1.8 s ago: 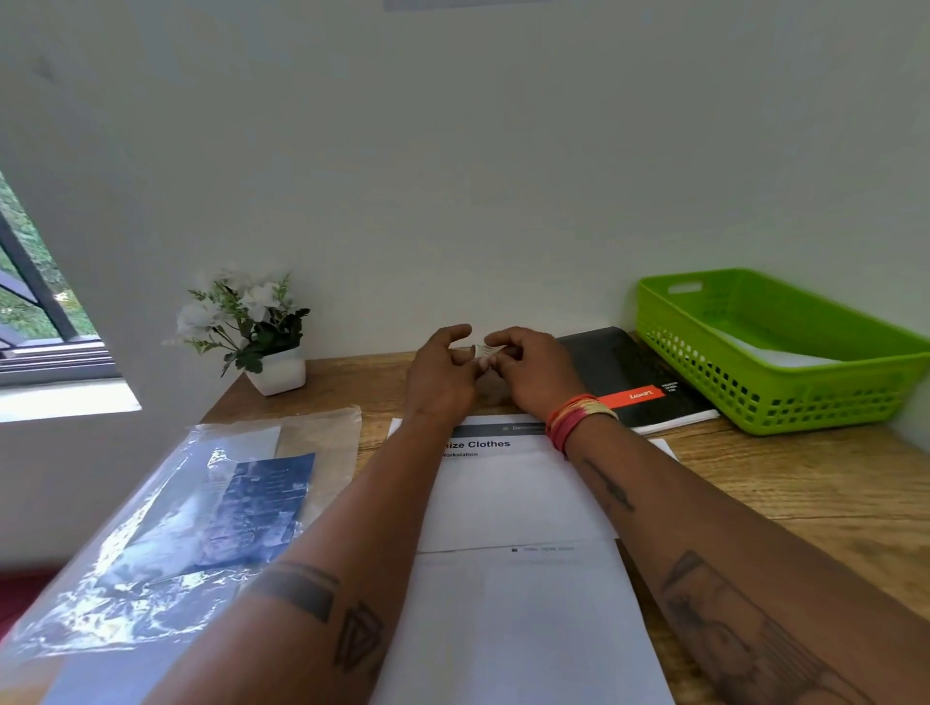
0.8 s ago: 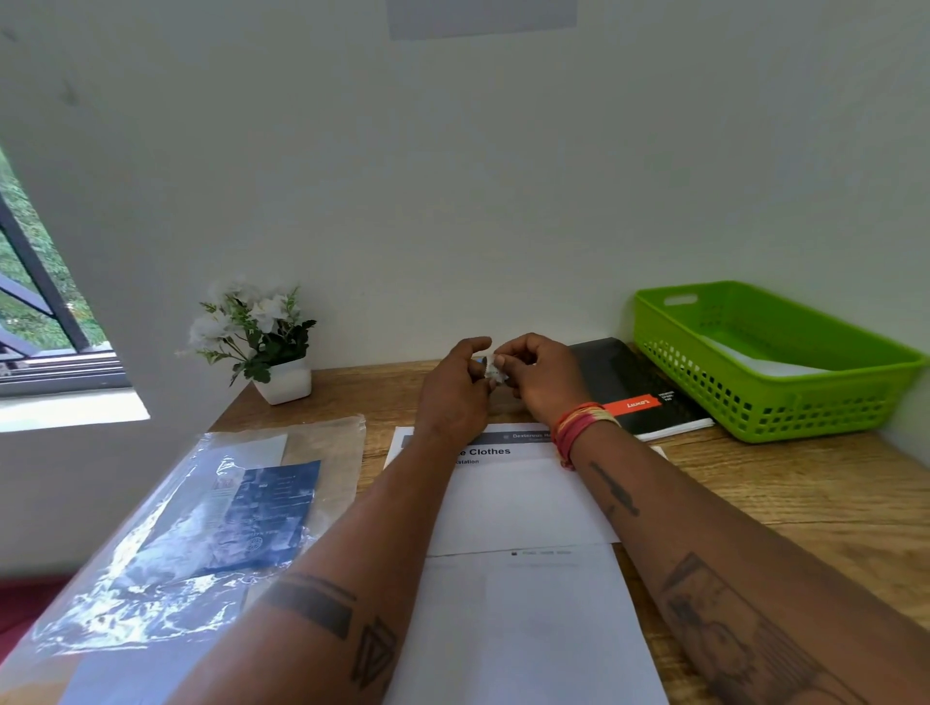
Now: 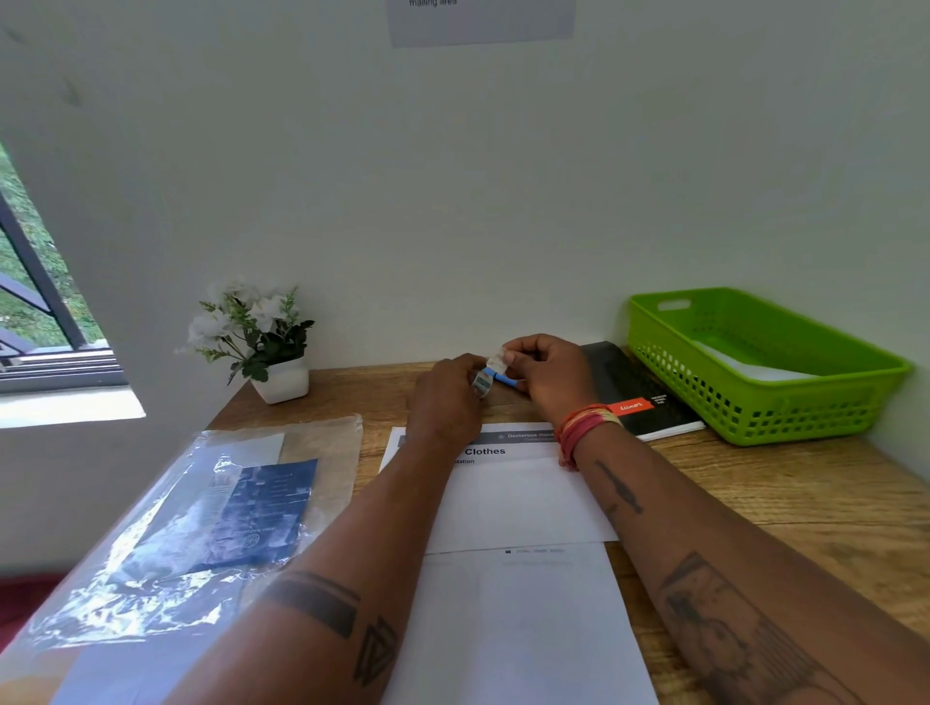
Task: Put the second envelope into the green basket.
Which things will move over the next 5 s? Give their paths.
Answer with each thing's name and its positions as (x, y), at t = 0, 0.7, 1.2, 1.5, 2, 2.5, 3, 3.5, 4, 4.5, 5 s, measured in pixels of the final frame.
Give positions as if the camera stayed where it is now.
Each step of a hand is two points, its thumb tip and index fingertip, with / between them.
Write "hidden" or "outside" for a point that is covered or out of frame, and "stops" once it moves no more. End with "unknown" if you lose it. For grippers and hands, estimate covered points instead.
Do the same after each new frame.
white envelope: (506, 503) (506, 503) (506, 503) (506, 503) (506, 503) (506, 503) (568, 522) (579, 523) (581, 526) (588, 529) (587, 531)
small stamp sticker: (497, 365) (491, 360) (492, 368) (497, 369) (509, 387) (595, 404) (631, 466) (629, 469) (624, 469) (627, 467) (632, 468)
left hand: (472, 389)/(485, 358) (481, 354)/(481, 357) (485, 365)/(487, 345) (482, 366)/(483, 342) (494, 377)/(493, 345) (557, 418)/(565, 422) (603, 468)/(610, 450) (603, 465)/(609, 450) (602, 465)/(609, 450) (590, 461)/(619, 451) (593, 462)/(624, 450)
right hand: (508, 355)/(505, 350) (504, 357)/(504, 350) (505, 359)/(501, 355) (510, 362)/(507, 357) (508, 372)/(506, 374) (601, 395)/(604, 395) (633, 457)/(638, 459) (624, 462)/(635, 466) (623, 466)/(627, 464) (631, 458)/(661, 461) (636, 474)/(662, 475)

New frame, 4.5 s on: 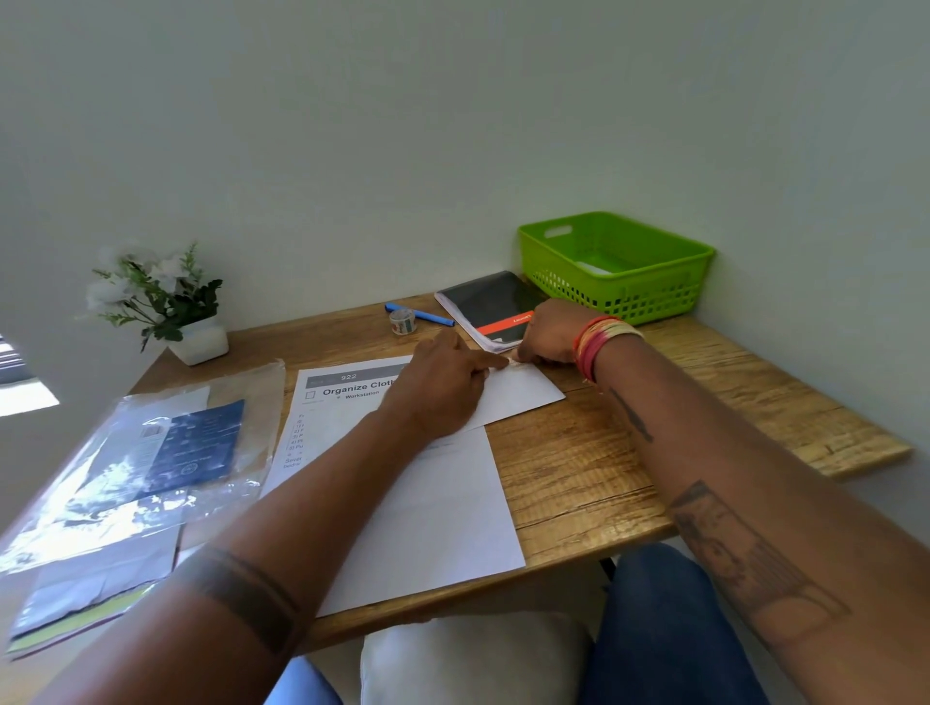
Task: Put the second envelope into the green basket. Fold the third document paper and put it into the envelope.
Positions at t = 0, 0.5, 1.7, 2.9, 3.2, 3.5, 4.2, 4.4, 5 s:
white envelope: (475, 403) (473, 403) (483, 397) (476, 317) (581, 230) (650, 225) (647, 261) stops
small stamp sticker: (514, 362) (518, 362) (512, 361) (557, 284) (693, 218) (741, 220) hidden hidden hidden
left hand: (481, 359)/(507, 349) (483, 359)/(510, 348) (483, 379)/(501, 347) (477, 277)/(481, 243) (550, 253)/(562, 227) (625, 261)/(633, 244) (485, 314)/(490, 310) (434, 362)/(387, 342) (521, 440)/(492, 365)
right hand: (517, 354)/(540, 352) (520, 364)/(543, 364) (505, 357)/(547, 356) (556, 306)/(570, 311) (678, 238)/(687, 246) (705, 237)/(712, 243) (564, 242)/(581, 275) (443, 311)/(461, 326) (501, 365)/(513, 360)

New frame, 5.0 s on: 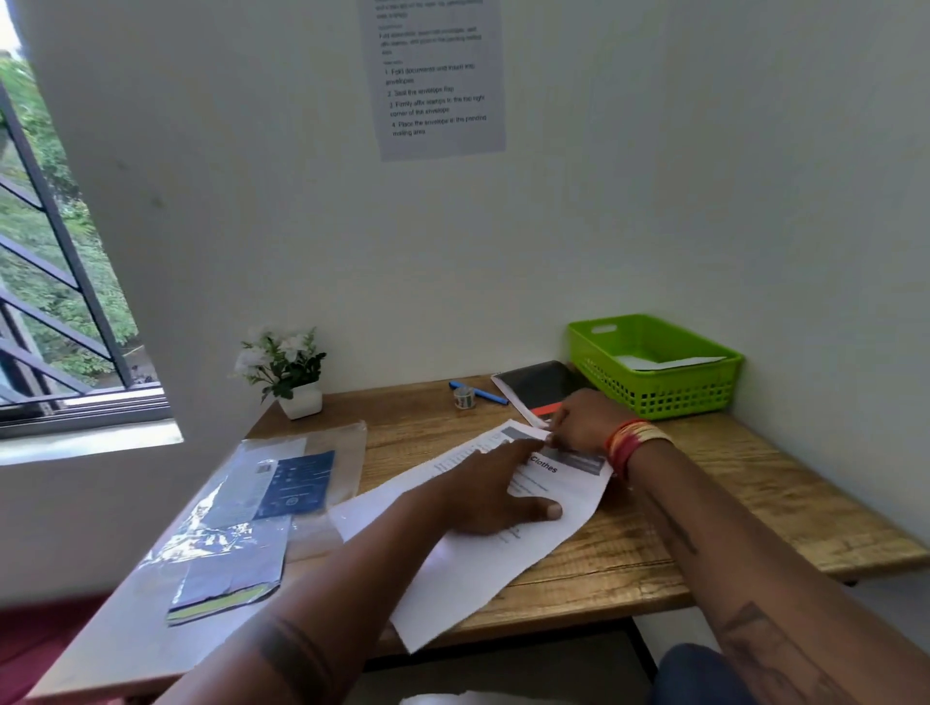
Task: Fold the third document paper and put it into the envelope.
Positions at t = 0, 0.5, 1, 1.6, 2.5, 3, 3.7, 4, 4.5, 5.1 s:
printed document sheet: (472, 523) (496, 489) (484, 482) (446, 491) (436, 485) (429, 486) (434, 493) (435, 491) (431, 485) (432, 481)
left hand: (561, 507)/(540, 441) (538, 468)/(544, 440) (510, 460)/(527, 440) (479, 451)/(484, 437) (495, 444)/(502, 429) (495, 445)/(505, 431) (493, 444)/(506, 430) (492, 445)/(490, 423) stops
right hand: (547, 442)/(558, 439) (586, 436)/(591, 438) (546, 388)/(543, 425) (510, 445)/(513, 445) (504, 447)/(511, 444) (507, 452)/(513, 443) (532, 499)/(512, 446) (527, 465)/(512, 457) (514, 435)/(502, 434) (502, 425)/(493, 423)

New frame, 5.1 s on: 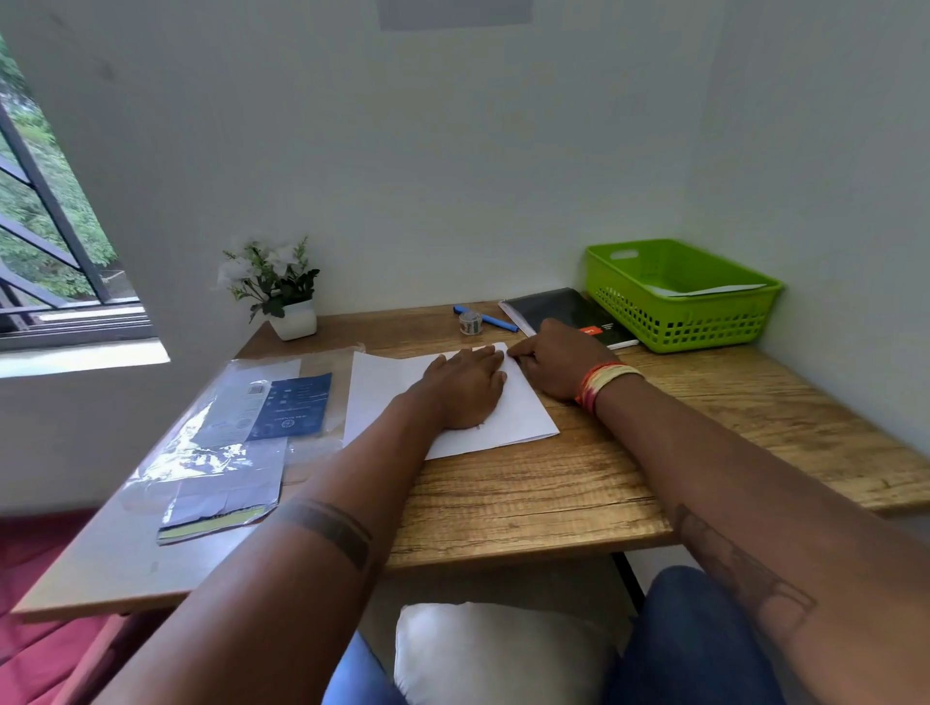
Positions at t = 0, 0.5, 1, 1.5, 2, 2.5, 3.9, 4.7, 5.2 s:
printed document sheet: (448, 403) (449, 403) (449, 405) (454, 406) (484, 393) (481, 389) (447, 395) stops
left hand: (503, 372)/(500, 349) (504, 371)/(500, 349) (501, 369)/(489, 329) (508, 371)/(496, 325) (506, 371)/(502, 349) (502, 377)/(500, 344) (448, 366)/(459, 345) (452, 378)/(474, 352) (451, 377)/(473, 352)
right hand: (514, 351)/(503, 349) (514, 347)/(501, 337) (498, 348)/(489, 338) (505, 322)/(494, 303) (524, 341)/(531, 307) (511, 332)/(505, 316) (475, 367)/(466, 366) (482, 390)/(494, 375) (493, 420)/(498, 380)

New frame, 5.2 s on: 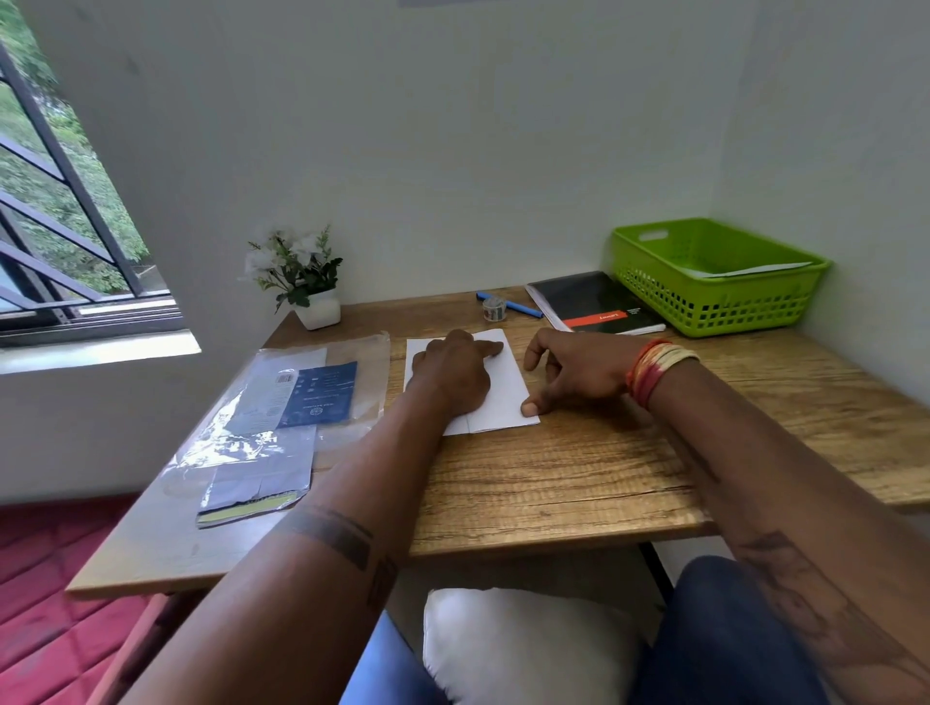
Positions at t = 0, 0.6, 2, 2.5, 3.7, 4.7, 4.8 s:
printed document sheet: (469, 382) (470, 382) (472, 385) (479, 388) (495, 392) (523, 383) (519, 379)
left hand: (476, 364)/(498, 339) (486, 366)/(492, 339) (488, 361)/(490, 338) (494, 361)/(488, 331) (514, 362)/(507, 330) stops
right hand: (520, 407)/(525, 366) (513, 362)/(503, 353) (502, 336)/(495, 331) (494, 327)/(491, 327) (523, 320)/(512, 295) (526, 316)/(531, 306) (530, 329)/(537, 288)

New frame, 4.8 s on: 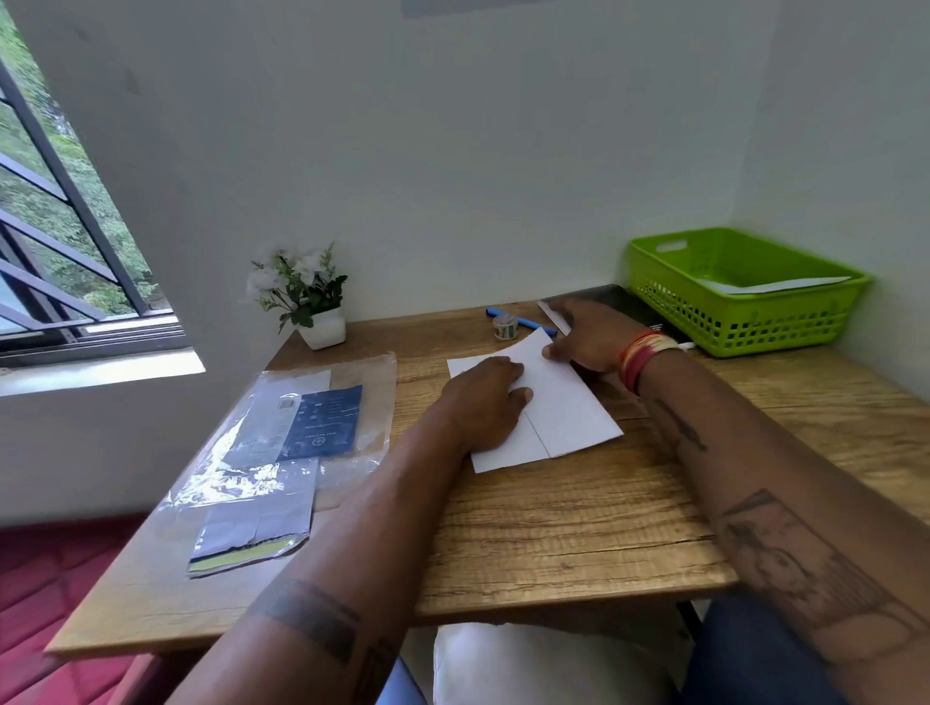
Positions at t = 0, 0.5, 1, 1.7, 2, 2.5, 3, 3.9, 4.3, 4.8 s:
printed document sheet: (533, 403) (538, 391) (524, 382) (501, 386) (493, 382) (499, 391) stops
left hand: (526, 387)/(517, 359) (555, 409)/(518, 360) (539, 394)/(515, 363) (471, 346)/(472, 327) (462, 369)/(456, 320) (483, 386)/(503, 348) (486, 391)/(501, 355) stops
right hand: (544, 349)/(550, 306) (553, 342)/(559, 328) (531, 322)/(525, 332) (506, 364)/(499, 356) (506, 373)/(499, 361) (507, 368)/(505, 365) (513, 392)/(521, 372) (530, 368)/(507, 359) (517, 357)/(501, 342) (508, 366)/(513, 348)

